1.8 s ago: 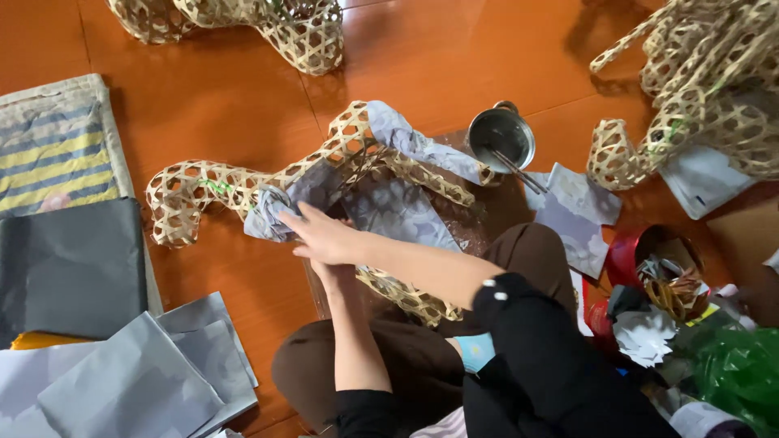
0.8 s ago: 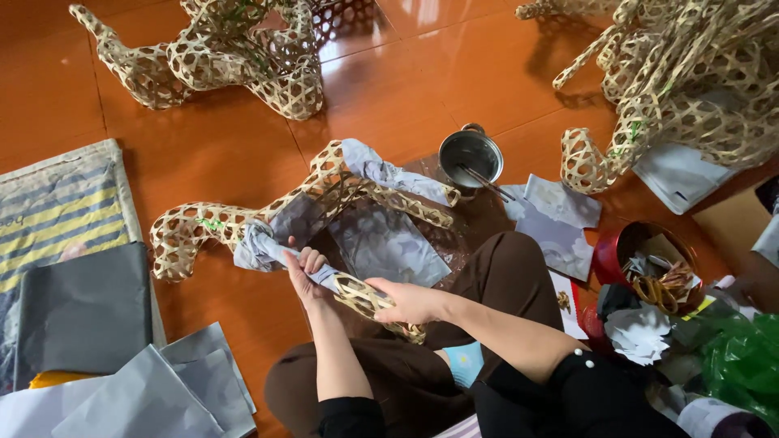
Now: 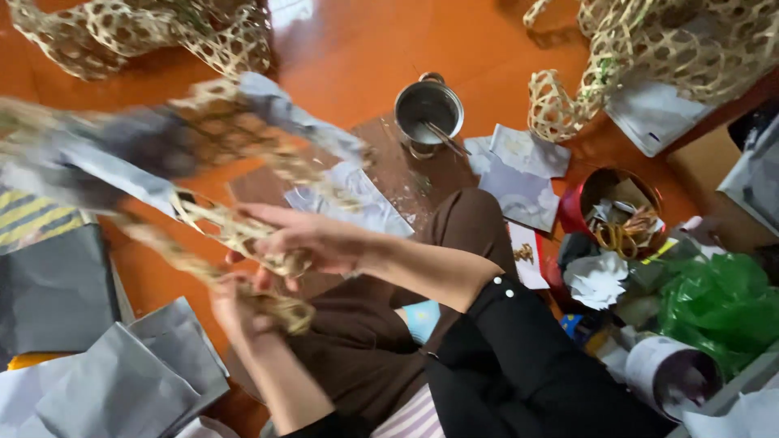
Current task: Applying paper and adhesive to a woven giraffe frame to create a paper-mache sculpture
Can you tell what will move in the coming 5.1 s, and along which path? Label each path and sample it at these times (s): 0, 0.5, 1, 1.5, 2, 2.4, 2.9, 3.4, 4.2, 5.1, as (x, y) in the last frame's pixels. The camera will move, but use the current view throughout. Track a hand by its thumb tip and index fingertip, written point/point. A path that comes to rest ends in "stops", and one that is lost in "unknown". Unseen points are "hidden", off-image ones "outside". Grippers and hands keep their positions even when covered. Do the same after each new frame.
woven bamboo animal frame partly covered in paper: (128, 152) (65, 234) (132, 253) (143, 239) stops
pair of glue-tipped chopsticks: (446, 139) (446, 139) (446, 139) (446, 139) (446, 139) (446, 139) (446, 139) (446, 139) (444, 118) (440, 127)
small brown snack piece: hidden hidden hidden (527, 258) (533, 253) (540, 249) (497, 212) hidden hidden hidden
left hand: (236, 273)/(219, 265) (223, 263)/(207, 251) (272, 278)/(278, 269) (316, 263)/(317, 261) (325, 262)/(326, 259) (328, 254)/(332, 252) (329, 253)/(331, 250) (337, 251)/(339, 249) (352, 249)/(330, 250) (343, 252)/(332, 251)
right hand: (264, 247)/(235, 210) (375, 250)/(366, 241) (555, 220)/(555, 213) (533, 255)/(534, 250) (535, 253)/(536, 253) (543, 252)/(542, 248) (495, 225)/(501, 217) (567, 329)/(560, 349) (460, 142)/(454, 123) (449, 149)/(440, 146)

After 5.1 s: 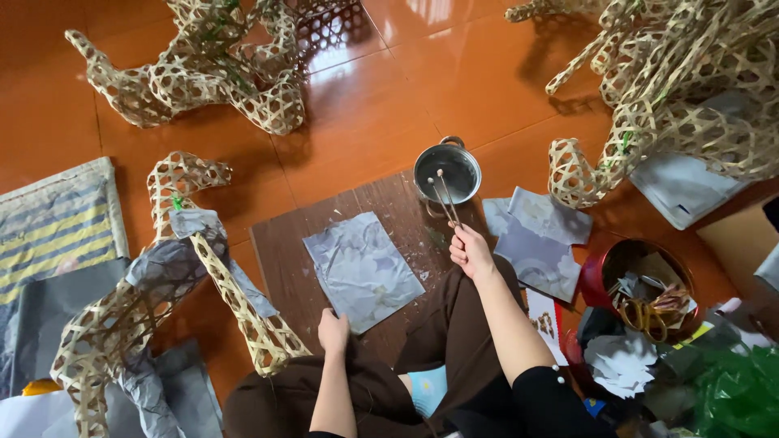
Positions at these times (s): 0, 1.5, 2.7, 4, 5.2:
pair of glue-tipped chopsticks: (447, 204) (463, 187) (455, 203) stops
wrinkled grey patterned paper sheet: (363, 270) (363, 270) (363, 270) (361, 268) (348, 263)
left hand: (345, 315)/(335, 312) (344, 313)/(334, 310) (349, 313)/(335, 311) (339, 306)/(334, 301) (326, 305)/(320, 296)
right hand: (455, 226)/(447, 221) (469, 201)/(468, 201) (465, 229)/(457, 223) stops

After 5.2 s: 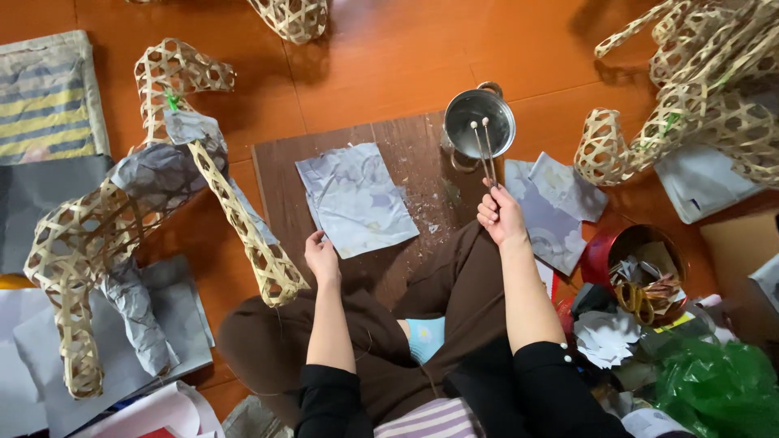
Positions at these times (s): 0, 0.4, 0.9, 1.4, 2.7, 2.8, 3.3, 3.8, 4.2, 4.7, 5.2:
pair of glue-tipped chopsticks: (484, 155) (483, 154) (481, 152) (354, 216) (403, 207) (388, 199) (470, 125) (468, 144) (463, 160) (425, 179) (367, 262)
left hand: (328, 241)/(322, 231) (331, 234)/(333, 239) (338, 240)/(332, 241) (349, 242)/(341, 238) (346, 242)/(344, 239) (346, 243)/(344, 241) (347, 244)/(344, 240) (342, 243)/(338, 241) (336, 240)/(334, 241) (339, 242)/(333, 237) (344, 237)/(345, 236)
right hand: (491, 186)/(484, 178) (492, 186)/(483, 178) (486, 191)/(479, 182) (398, 245)/(378, 226) (425, 245)/(423, 229) (411, 233)/(408, 215) (481, 163)/(483, 160) (475, 163)/(477, 163) (469, 190)/(459, 187) (447, 220)/(437, 208) (407, 290)/(391, 272)

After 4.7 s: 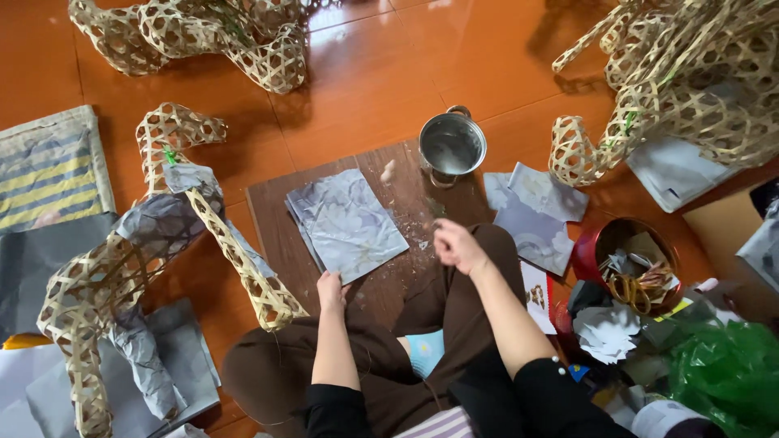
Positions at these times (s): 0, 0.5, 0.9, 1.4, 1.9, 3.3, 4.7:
woven bamboo animal frame partly covered in paper: (144, 243) (144, 243) (144, 243) (144, 243) (144, 243) (144, 243) (164, 235)
pair of glue-tipped chopsticks: (411, 197) (369, 282) (354, 237) (335, 204) (377, 206) (478, 164) (478, 164)
wrinkled grey patterned paper sheet: (348, 225) (351, 219) (353, 217) (350, 222) (358, 221) (361, 216) (382, 315)
left hand: (341, 270)/(335, 266) (346, 265)/(347, 264) (342, 265)/(339, 264) (342, 269)/(340, 268) (339, 268)/(336, 268) (350, 253)/(350, 255) (265, 223)/(252, 221)
right hand: (438, 233)/(428, 223) (409, 305)/(392, 290) (385, 259)/(373, 242) (372, 228)/(358, 212) (405, 227)/(397, 216) (451, 191)/(446, 190) (385, 271)/(374, 285)

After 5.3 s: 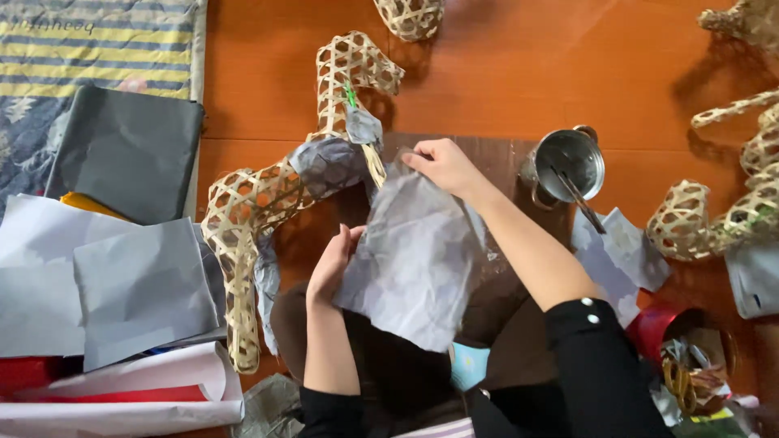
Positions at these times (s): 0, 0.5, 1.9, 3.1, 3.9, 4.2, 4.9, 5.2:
woven bamboo animal frame partly covered in paper: (304, 183) (307, 182) (307, 182) (300, 188) (308, 171) (307, 164) (301, 163) (286, 154)
wrinkled grey patterned paper sheet: (411, 258) (379, 220) (366, 216) (380, 219) (372, 185) (372, 170) (367, 172) (346, 161)
left hand: (346, 223)/(376, 227) (335, 209)/(339, 214) (340, 212)/(343, 216) (373, 171)/(358, 169) (367, 173)/(375, 176) (360, 192)/(375, 189) (391, 174)/(388, 182) (372, 159)/(374, 164)
right hand: (402, 160)/(415, 172) (363, 125)/(377, 138) (352, 162)/(367, 121) (420, 215)/(381, 233) (377, 206)/(373, 178) (367, 215)/(378, 197) (402, 234)/(405, 212) (429, 219)/(418, 206)

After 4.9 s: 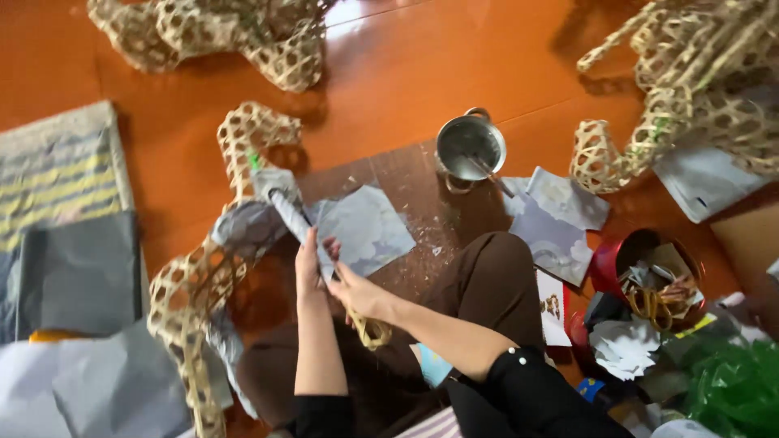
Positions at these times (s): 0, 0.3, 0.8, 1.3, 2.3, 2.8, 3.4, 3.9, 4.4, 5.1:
woven bamboo animal frame partly covered in paper: (237, 243) (225, 238) (183, 228) stops
pair of glue-tipped chopsticks: (492, 176) (492, 176) (492, 176) (492, 176) (492, 176) (485, 169) (459, 189) (369, 219) (388, 215) (372, 290)
wrinkled grey patterned paper sheet: (301, 229) (280, 225) (236, 211) (246, 216) stops
grey patterned paper sheet: (365, 231) (365, 231) (365, 231) (373, 233) (383, 237) (379, 234) (373, 236) (365, 240) (370, 244) (372, 241)
left hand: (314, 227)/(318, 233) (290, 220)/(297, 223) (253, 198)/(260, 212) (241, 226)/(280, 213) (367, 270)/(348, 263) (357, 270)/(349, 264) (360, 273)/(352, 265) (362, 279)/(354, 272) (357, 282)/(349, 278) (351, 277)/(349, 274)
right hand: (329, 283)/(332, 259) (351, 260)/(343, 248) (402, 265)/(400, 260) (390, 269)/(382, 247) (425, 217)/(429, 208) (492, 186)/(490, 186) (468, 221)/(460, 217) (407, 256)/(390, 234) (415, 267)/(406, 241) (397, 313)/(392, 299)

